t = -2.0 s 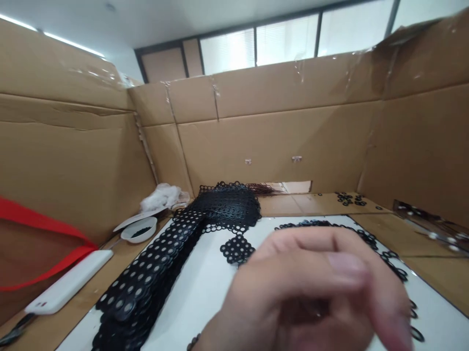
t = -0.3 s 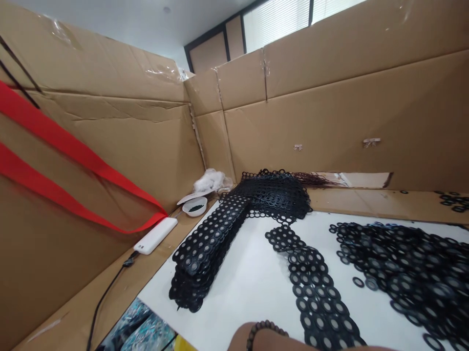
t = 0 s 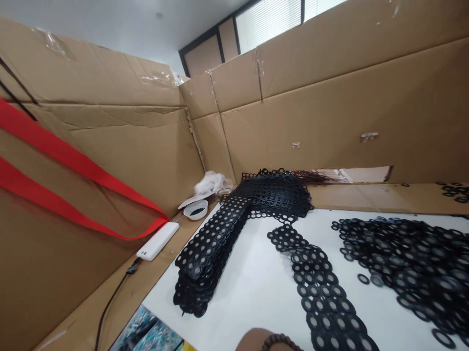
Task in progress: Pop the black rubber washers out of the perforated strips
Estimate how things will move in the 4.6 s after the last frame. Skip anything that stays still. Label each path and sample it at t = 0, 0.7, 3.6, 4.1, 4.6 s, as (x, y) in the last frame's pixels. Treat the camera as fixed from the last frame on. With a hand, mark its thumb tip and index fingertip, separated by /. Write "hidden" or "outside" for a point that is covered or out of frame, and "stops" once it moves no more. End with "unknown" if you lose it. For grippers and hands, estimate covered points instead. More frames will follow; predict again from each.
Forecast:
black perforated rubber washer strip: (315, 280) (315, 280) (326, 277) stops

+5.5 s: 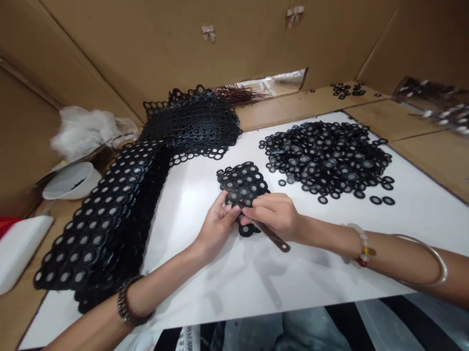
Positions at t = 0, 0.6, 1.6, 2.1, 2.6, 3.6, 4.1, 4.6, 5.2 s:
metal tweezers: (268, 233) (261, 233) (276, 215) (281, 207) (278, 240) (274, 241) (276, 221) (271, 221) (272, 228)
left hand: (246, 206)/(240, 191) (251, 211)/(243, 187) (243, 208)/(243, 189) (250, 213)/(244, 192) (242, 207)/(241, 193) (241, 207)/(241, 191) (242, 208)/(244, 192) (243, 209)/(242, 189) (241, 208)/(231, 183)
right hand: (245, 215)/(251, 224) (243, 213)/(249, 222) (252, 206)/(257, 214) (262, 195)/(258, 206) (255, 216)/(262, 229) (251, 218)/(262, 231) (251, 201)/(254, 207) (248, 204)/(251, 207) (247, 212)/(251, 214)

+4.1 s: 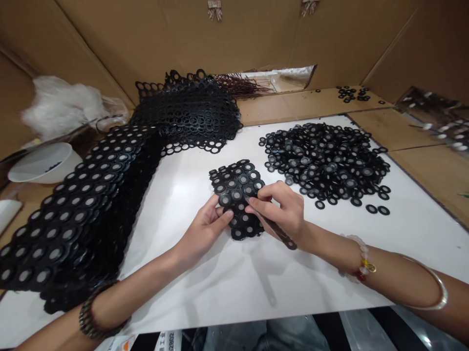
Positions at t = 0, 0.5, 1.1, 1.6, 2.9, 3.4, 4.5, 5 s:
black perforated rubber washer strip: (238, 196) (238, 194) (236, 194) (235, 193) (230, 193) (231, 191) (231, 192) (226, 188)
metal tweezers: (273, 226) (268, 226) (269, 234) (269, 234) (264, 235) (259, 238) (272, 243) (264, 188)
left hand: (237, 210)/(240, 192) (239, 211)/(238, 189) (237, 209)/(227, 181) (237, 209)/(226, 179) (239, 213)/(231, 181) (245, 216)/(240, 212) (234, 205)/(235, 188) (229, 203)/(232, 185)
right hand: (248, 203)/(251, 209) (244, 206)/(247, 209) (243, 214)/(247, 217) (243, 214)/(243, 217) (244, 217)/(252, 228) (243, 211)/(252, 225) (251, 215)/(258, 232) (257, 186)/(266, 190)

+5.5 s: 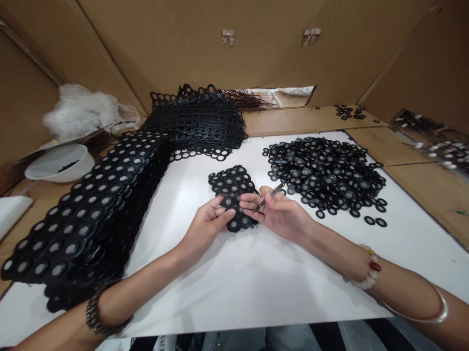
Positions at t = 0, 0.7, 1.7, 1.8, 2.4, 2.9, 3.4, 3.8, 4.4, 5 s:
black perforated rubber washer strip: (234, 194) (236, 196) (242, 200) (243, 201) (244, 240) (243, 221) (244, 215) (243, 205) (236, 155) (259, 151)
metal tweezers: (269, 198) (274, 226) (272, 266) (282, 266) (274, 306) (268, 341) (297, 298) (281, 246) (308, 239) (325, 256)
left hand: (237, 208)/(240, 195) (242, 212)/(243, 207) (255, 237)/(256, 225) (257, 242)/(260, 229) (233, 215)/(234, 189) (237, 211)/(227, 178) (235, 202)/(243, 200) (255, 237)/(262, 238) (227, 146)/(222, 136) (253, 157)/(249, 141)
right hand: (263, 195)/(270, 202) (256, 216)/(254, 221) (250, 233)/(251, 248) (258, 233)/(253, 245) (250, 287)/(238, 302) (245, 289)/(250, 313) (258, 253)/(259, 271) (260, 222)/(261, 232) (284, 217)/(282, 226) (297, 224)/(295, 234)

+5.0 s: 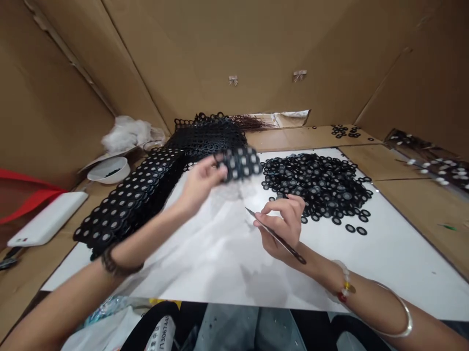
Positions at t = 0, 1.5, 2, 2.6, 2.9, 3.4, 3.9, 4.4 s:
black perforated rubber washer strip: (239, 164) (231, 192) stops
metal tweezers: (276, 236) (257, 226) (259, 231) (255, 236) (267, 221) (255, 245) (256, 236) (254, 232)
left hand: (233, 168)/(233, 156) (236, 221)/(242, 203) (235, 215)/(240, 198) (236, 226)/(243, 207) (238, 227)/(242, 228) (235, 214)/(232, 225) (235, 214)/(237, 219) (237, 212)/(240, 222)
right hand: (260, 214)/(258, 221) (243, 216)/(241, 223) (245, 219)/(244, 225) (244, 222)/(240, 228) (250, 212)/(249, 217) (240, 224)/(244, 231) (241, 224)/(241, 227) (242, 217)/(246, 226)

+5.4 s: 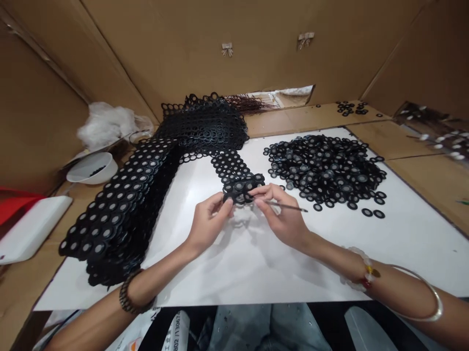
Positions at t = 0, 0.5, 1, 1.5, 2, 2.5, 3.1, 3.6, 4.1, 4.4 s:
black perforated rubber washer strip: (237, 180) (228, 205) (228, 207) (229, 210) (234, 205) (235, 204) (236, 206) (249, 214) (234, 202) (234, 203)
metal tweezers: (280, 205) (275, 246) (275, 248) (274, 253) (273, 246) (271, 245) (297, 208) (311, 178) (285, 260) (270, 260)
black rubber washer: hidden hidden hidden hidden (243, 200) (243, 204) (254, 204) (269, 191) hidden hidden
left hand: (234, 201)/(233, 211) (216, 218)/(217, 228) (227, 193)/(230, 204) (234, 202)/(234, 212) (247, 213)/(248, 192) (251, 219)/(252, 194) (256, 219)/(250, 191) (259, 238)/(254, 200) (247, 213)/(245, 204) (243, 211)/(243, 202)
right hand: (260, 200)/(264, 209) (246, 241)/(249, 244) (247, 229)/(246, 234) (249, 230)/(245, 234) (254, 219)/(255, 232) (254, 215)/(252, 229) (266, 203)/(264, 210) (284, 175)/(293, 185) (261, 225)/(261, 242) (251, 229)/(264, 245)

